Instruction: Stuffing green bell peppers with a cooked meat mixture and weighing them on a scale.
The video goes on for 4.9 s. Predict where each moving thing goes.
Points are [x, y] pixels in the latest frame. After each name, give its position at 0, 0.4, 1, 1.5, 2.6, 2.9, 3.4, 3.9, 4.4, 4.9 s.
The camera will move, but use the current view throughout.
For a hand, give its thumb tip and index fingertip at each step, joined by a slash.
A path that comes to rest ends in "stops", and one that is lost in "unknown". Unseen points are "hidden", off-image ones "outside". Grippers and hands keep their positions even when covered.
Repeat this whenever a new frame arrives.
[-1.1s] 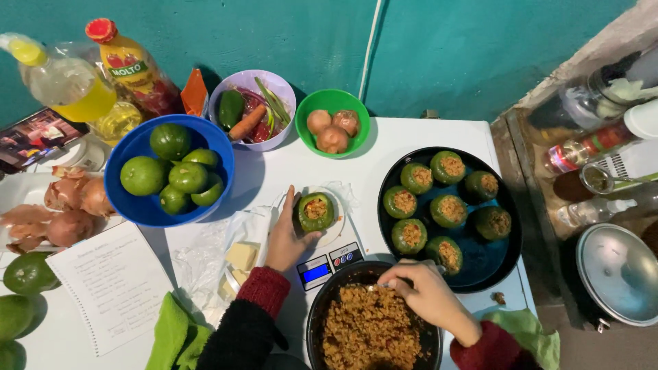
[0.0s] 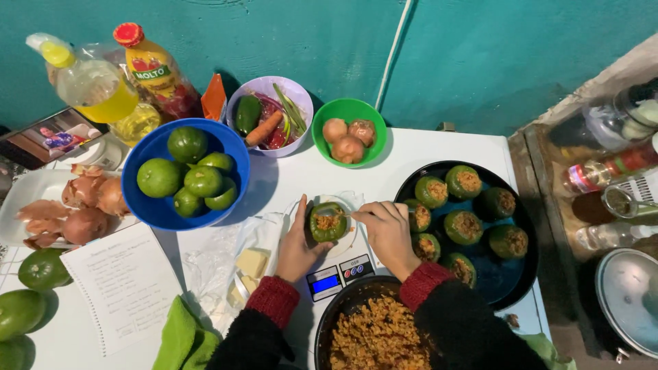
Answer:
metal spoon: [347, 216] [346, 217] [343, 225] [341, 225] [386, 291] [402, 321] [371, 330] [389, 327] [392, 321] [388, 313]
right hand: [368, 221]/[355, 215] [371, 223]/[354, 217] [363, 234]/[351, 224] [367, 240]/[349, 225] [412, 296]/[400, 286] [412, 334]/[398, 314] [376, 329]/[370, 325] [394, 327]/[388, 324] [399, 325]/[392, 316] [401, 315]/[393, 308]

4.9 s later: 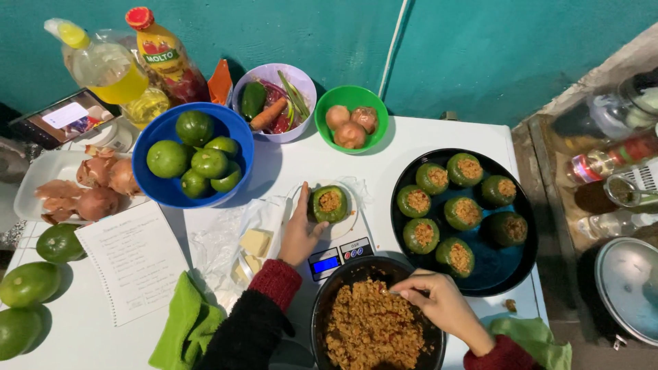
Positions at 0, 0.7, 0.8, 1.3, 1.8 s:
metal spoon: [389, 292] [385, 259] [379, 249] [356, 198] [352, 201]
right hand: [401, 294]/[394, 288] [401, 263]/[393, 257] [396, 252]/[387, 247] [369, 201]/[364, 196] [363, 201]/[356, 198]

